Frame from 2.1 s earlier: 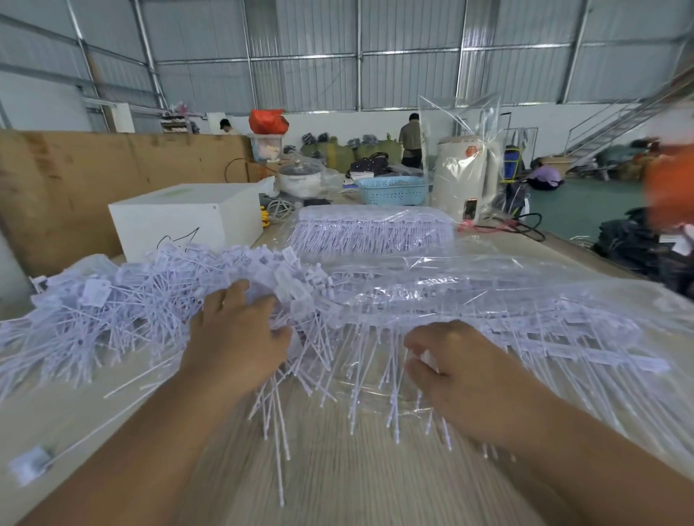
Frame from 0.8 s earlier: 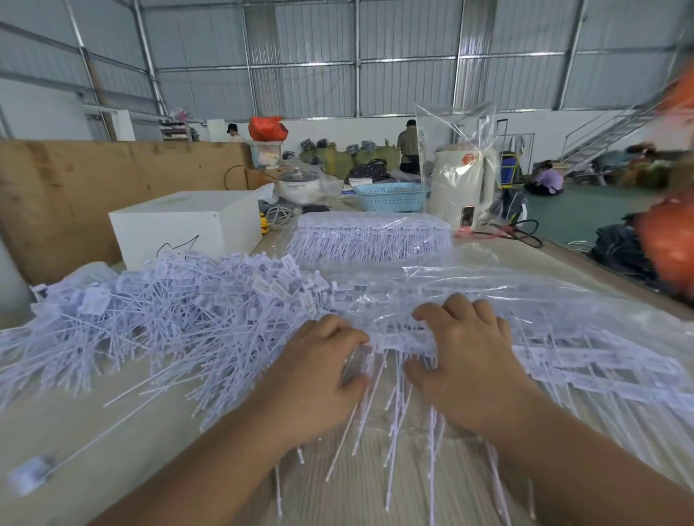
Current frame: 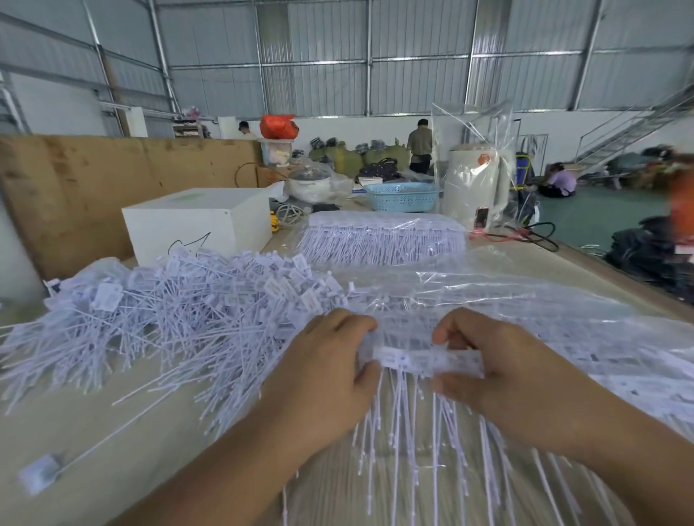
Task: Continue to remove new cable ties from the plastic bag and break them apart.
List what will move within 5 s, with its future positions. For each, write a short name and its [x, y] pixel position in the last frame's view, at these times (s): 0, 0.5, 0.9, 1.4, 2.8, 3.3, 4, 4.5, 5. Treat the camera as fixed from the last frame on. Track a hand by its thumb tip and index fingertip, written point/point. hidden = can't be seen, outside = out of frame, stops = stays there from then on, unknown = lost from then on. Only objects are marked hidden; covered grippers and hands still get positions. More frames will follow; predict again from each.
strip of white cable ties: [418, 367] [426, 364] [413, 360] [397, 344] [350, 347] [406, 372] [347, 336] [353, 338] [376, 307]
left hand: [379, 349]/[383, 314] [407, 380]/[410, 329] [404, 363]/[383, 349] [395, 348]/[416, 330] [329, 274]/[331, 288] [413, 376]/[429, 358] [325, 330]/[325, 320] [256, 295]/[269, 292] [313, 317]/[310, 322]
right hand: [429, 371]/[439, 354] [427, 369]/[415, 342] [437, 365]/[425, 310] [422, 350]/[432, 370] [433, 352]/[441, 352] [407, 361]/[405, 353] [469, 303]/[527, 374] [462, 312]/[523, 366] [417, 381]/[423, 327]

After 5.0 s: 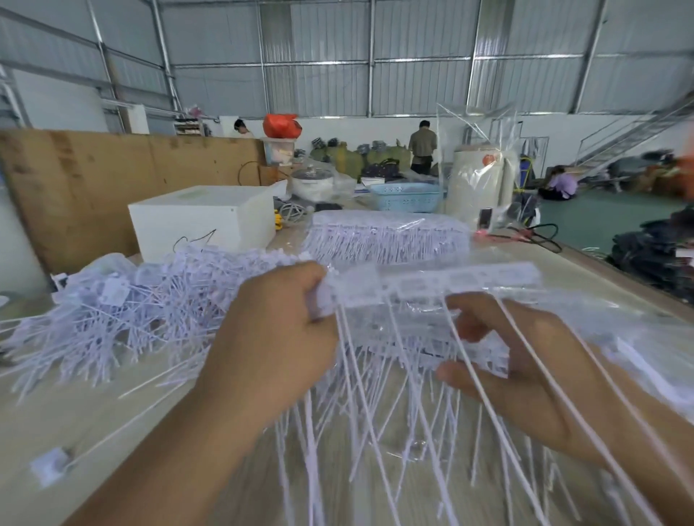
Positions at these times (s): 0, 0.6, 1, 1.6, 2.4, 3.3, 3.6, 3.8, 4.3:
strip of white cable ties: [396, 298] [417, 327] [422, 315] [410, 324] [407, 300] [385, 287] [418, 318] [408, 298] [361, 294]
left hand: [325, 311]/[323, 316] [401, 330]/[399, 345] unknown
right hand: [429, 374]/[434, 322] [443, 344]/[436, 352] [440, 336]/[424, 312] [403, 370]/[403, 354] [441, 323]/[458, 254] [596, 235]/[459, 238] [482, 328]/[495, 225] [441, 341]/[451, 239] [527, 317]/[491, 242]

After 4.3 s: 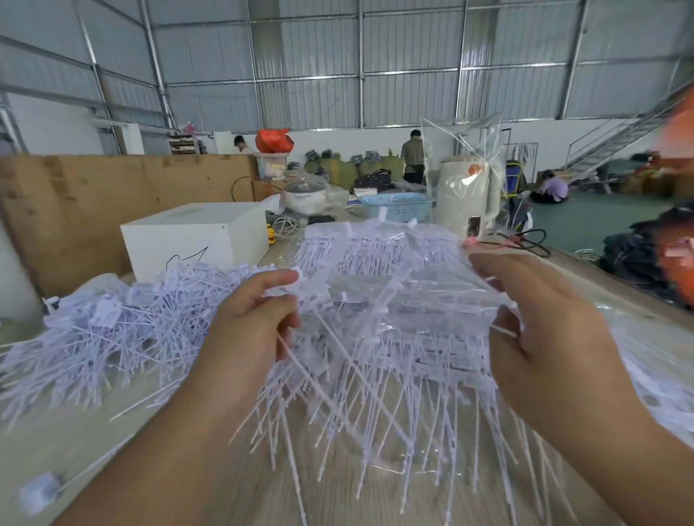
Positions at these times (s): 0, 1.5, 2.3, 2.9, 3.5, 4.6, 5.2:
strip of white cable ties: [347, 309] [360, 295] [378, 352] [384, 374] [384, 397] [389, 388] [384, 360]
left hand: [286, 296]/[303, 280] [254, 309]/[258, 294] [357, 361]/[349, 350] [379, 382]/[388, 367] [390, 447]/[373, 446] [397, 395]/[398, 411] [393, 329]/[374, 366]
right hand: [506, 327]/[467, 256] [423, 322]/[443, 331] [455, 331]/[456, 310] [378, 389]/[372, 378] [386, 404]/[409, 414] [393, 420]/[405, 414] [400, 360]/[392, 331]

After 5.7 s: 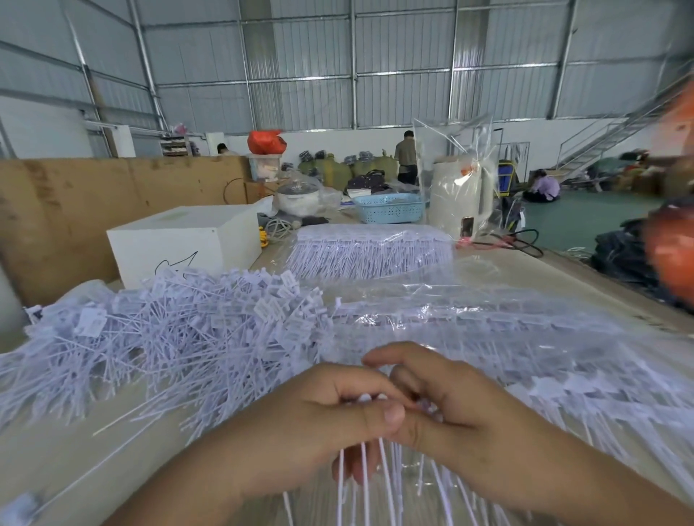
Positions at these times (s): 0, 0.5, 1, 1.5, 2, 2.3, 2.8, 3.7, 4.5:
strip of white cable ties: [380, 412] [374, 363] [382, 421] [378, 392] [378, 398] [377, 422] [374, 413] [374, 421] [375, 436]
left hand: [410, 404]/[424, 411] [422, 377]/[364, 385] [397, 460]/[438, 431] [427, 419]/[384, 416] [401, 437]/[438, 396] [384, 467]/[429, 422] [416, 452]/[417, 430] [409, 442]/[431, 426] [409, 478]/[410, 463]
right hand: [376, 418]/[358, 378] [412, 335]/[429, 366] [388, 420]/[368, 349] [400, 387]/[442, 407] [396, 407]/[377, 328] [392, 431]/[413, 432] [388, 427]/[442, 431] [396, 442]/[373, 341] [395, 446]/[446, 458]

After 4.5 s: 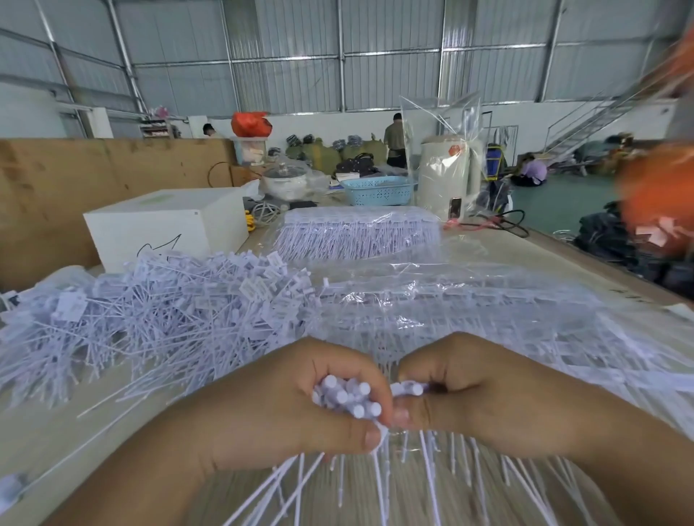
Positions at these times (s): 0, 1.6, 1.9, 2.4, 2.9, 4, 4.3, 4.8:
strip of white cable ties: [360, 401] [390, 427] [357, 384] [354, 336] [355, 351] [361, 360] [360, 364] [351, 364]
left hand: [393, 438]/[393, 424] [419, 460]/[446, 401] [366, 416]/[378, 381] [383, 339]/[378, 325] [385, 380]/[395, 346] [388, 381]/[403, 357] [396, 384]/[396, 362] [387, 403]/[410, 367]
right hand: [380, 410]/[430, 420] [271, 314]/[265, 323] [402, 370]/[425, 388] [378, 327]/[409, 350] [381, 378]/[366, 320] [379, 396]/[388, 396] [367, 393]/[367, 358] [378, 357]/[353, 327]

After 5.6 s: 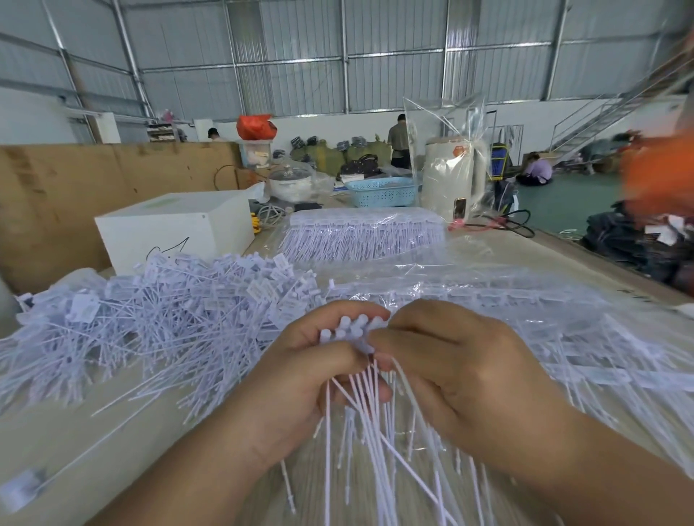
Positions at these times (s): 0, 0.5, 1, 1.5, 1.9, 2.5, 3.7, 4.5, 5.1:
strip of white cable ties: [356, 347] [348, 344] [349, 371] [357, 346] [364, 368] [367, 365] [370, 362] [348, 315] [337, 295]
left hand: [373, 373]/[400, 332] [388, 367]/[382, 315] [371, 413]/[387, 370] [387, 360]/[394, 324] [394, 402]/[409, 360] [381, 403]/[403, 351] [391, 388]/[406, 346] [368, 320]/[347, 269] [369, 294]/[318, 237]
right hand: [399, 340]/[369, 341] [397, 341]/[369, 323] [388, 376]/[415, 390] [446, 261]/[449, 293] [391, 369]/[375, 309] [409, 361]/[444, 373] [375, 369]/[370, 362] [339, 333]/[365, 293] [321, 408]/[341, 430]

